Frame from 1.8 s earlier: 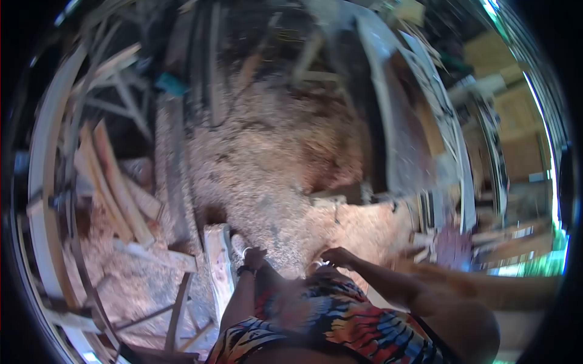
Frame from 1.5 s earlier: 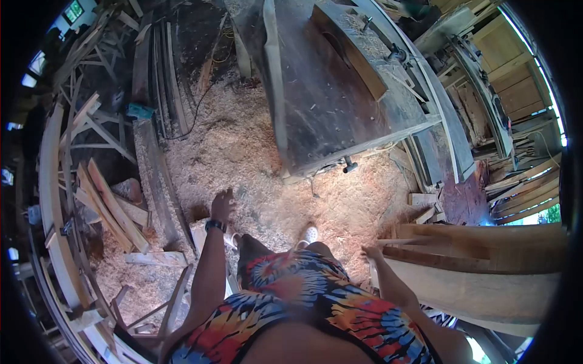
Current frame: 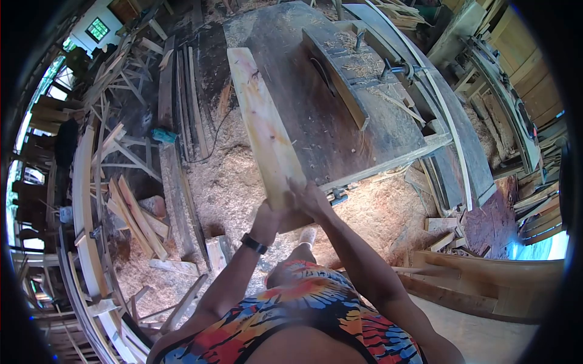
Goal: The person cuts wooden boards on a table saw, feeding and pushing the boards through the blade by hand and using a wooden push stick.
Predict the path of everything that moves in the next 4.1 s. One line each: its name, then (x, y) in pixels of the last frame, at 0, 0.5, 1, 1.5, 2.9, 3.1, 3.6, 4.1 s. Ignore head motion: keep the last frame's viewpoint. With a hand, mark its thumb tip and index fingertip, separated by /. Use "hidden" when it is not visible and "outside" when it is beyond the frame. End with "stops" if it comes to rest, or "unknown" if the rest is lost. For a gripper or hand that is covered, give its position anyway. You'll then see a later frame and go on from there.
thick pale wooden board with a knot: (267, 135) (334, 191) (365, 226) (357, 211) (350, 190) (347, 189) (340, 183) (338, 170)
left hand: (290, 207)/(289, 197) (356, 223)/(343, 221) (389, 238)/(380, 227) (386, 184)/(365, 175) (379, 149)/(367, 143) (374, 144)/(362, 139) (365, 130)/(352, 128) (359, 113)/(345, 114)
right hand: (292, 181)/(305, 188) (398, 262)/(386, 273) (411, 332)/(405, 334) (413, 297)/(400, 310) (413, 272)/(401, 284) (413, 268)/(401, 279) (408, 257)/(397, 269) (405, 242)/(394, 255)

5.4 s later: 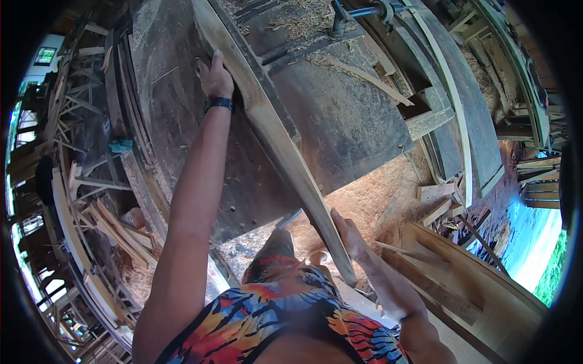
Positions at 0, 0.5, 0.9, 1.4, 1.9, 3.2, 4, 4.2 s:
thick pale wooden board with a knot: (269, 127) (270, 130) (261, 110) (248, 78) (237, 52) (212, 68) (195, 46) (192, 39)
left hand: (218, 51)/(200, 61) (215, 40)/(199, 51) (211, 34)/(198, 38) (201, 13)/(191, 17) outside/(187, 4) (176, 175)/(179, 180) stops
right hand: (335, 211)/(323, 230) (330, 248)/(337, 224) (315, 245)/(328, 225) (286, 180)/(299, 159) (254, 111)/(270, 96) (233, 86)/(248, 75) (215, 58)/(239, 56) (211, 49)/(234, 47)

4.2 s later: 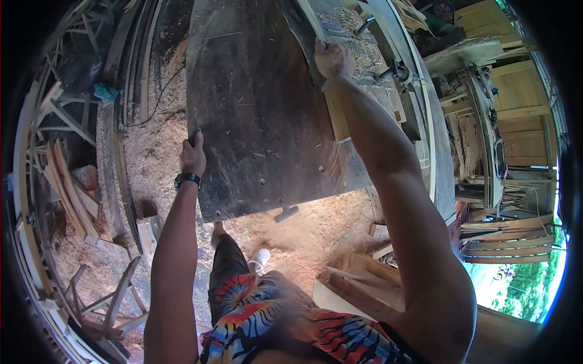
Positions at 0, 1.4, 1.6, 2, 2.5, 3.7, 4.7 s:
thick pale wooden board with a knot: (306, 23) outside outside outside (229, 155) (460, 321) (333, 321)
left hand: (200, 132)/(192, 141) (206, 145)/(194, 142) (206, 143)/(194, 140) (200, 148)/(198, 146) (204, 179)/(207, 135) outside (278, 286)/(299, 246)
right hand: (320, 41)/(327, 51) outside outside (215, 30)/(234, 22) (289, 300)/(300, 266) unknown

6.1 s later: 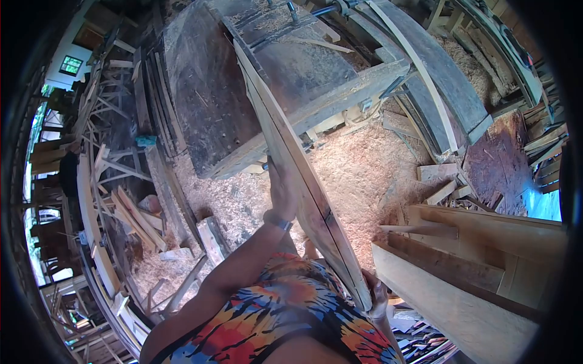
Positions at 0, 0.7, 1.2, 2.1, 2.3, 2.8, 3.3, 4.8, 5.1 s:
thick pale wooden board with a knot: (296, 173) (292, 153) (286, 142) (270, 113) (266, 106) (257, 90) (250, 80) (237, 50) (233, 43)
left hand: (288, 167)/(281, 155) (278, 144)/(267, 137) (272, 131)/(260, 124) (256, 98)/(250, 95) (252, 92)/(246, 89) (242, 75)/(235, 78) (233, 58)/(227, 64) (219, 29)/(214, 35) (216, 24)/(212, 30)
right hand: (382, 281)/(363, 271) (379, 262)/(360, 253) (374, 247)/(355, 243) (355, 208)/(339, 208) (349, 196)/(333, 198) (332, 165)/(319, 172) (323, 135)/(309, 137) (283, 63)/(276, 71) (278, 53)/(270, 61)

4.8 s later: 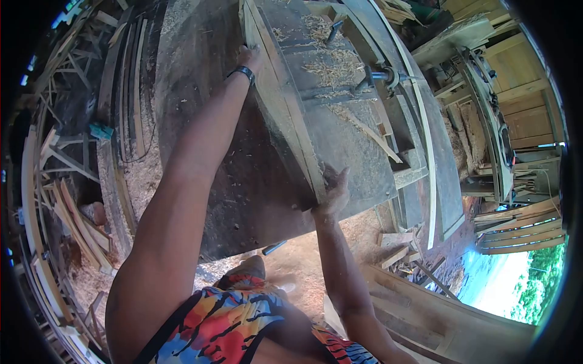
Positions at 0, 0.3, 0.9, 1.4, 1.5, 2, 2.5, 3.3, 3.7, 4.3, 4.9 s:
thick pale wooden board with a knot: (281, 100) (276, 82) (276, 88) (279, 93) (279, 94) (274, 73) (264, 52) (254, 31) (246, 26) (234, 16) (214, 33)
thin pale sawn board with a knot: hidden hidden hidden hidden hidden hidden hidden hidden hidden (261, 9) outside
small wooden push stick: hidden hidden (307, 180) (306, 185) (306, 183) (296, 155) (284, 122) (274, 88) (272, 82) (266, 50) (248, 15)
left hand: (260, 45)/(245, 48) (255, 32)/(242, 37) (283, 126)/(269, 104) (273, 132)/(272, 104) (271, 128)/(270, 102) (259, 100)/(267, 88) (256, 79)/(255, 76) (252, 56)/(250, 38) (173, 112)/(156, 112) (169, 117)/(163, 129) (167, 118)/(164, 131)
right hand: (349, 171)/(326, 165) (346, 150)/(322, 143) (328, 142)/(324, 141) (325, 174)/(311, 159) (325, 170)/(310, 156) (315, 144)/(299, 125) (304, 112)/(290, 98) (290, 76)/(279, 64) (288, 67)/(277, 59) (272, 37)/(268, 32) (251, 6)/(247, 6)

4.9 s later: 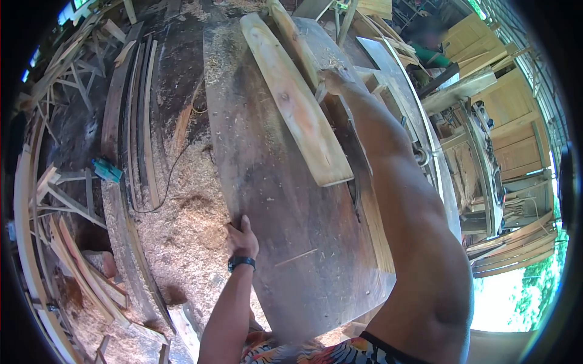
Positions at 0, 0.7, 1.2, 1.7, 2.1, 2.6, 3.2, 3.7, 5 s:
thick pale wooden board with a knot: (293, 100) (293, 100) (293, 100) (254, 121) (228, 226) (234, 328) (215, 345) (199, 350) outside
thin pale sawn board with a knot: (295, 41) (295, 48) (286, 49) (281, 109) (289, 239) (303, 290) (305, 296) stops
small wooden push stick: (321, 91) (300, 80) hidden hidden hidden hidden hidden hidden hidden
left hand: (245, 216)/(233, 224) (243, 214)/(234, 223) (208, 182)/(221, 187) (228, 178)/(233, 184) (220, 301)/(222, 295) outside outside outside outside
right hand: (327, 82)/(320, 78) (296, 84)/(298, 81) (281, 103)/(288, 102) (263, 205)/(272, 199) (310, 344)/(308, 334) outside/(339, 358) outside (196, 358)/(191, 354) outside

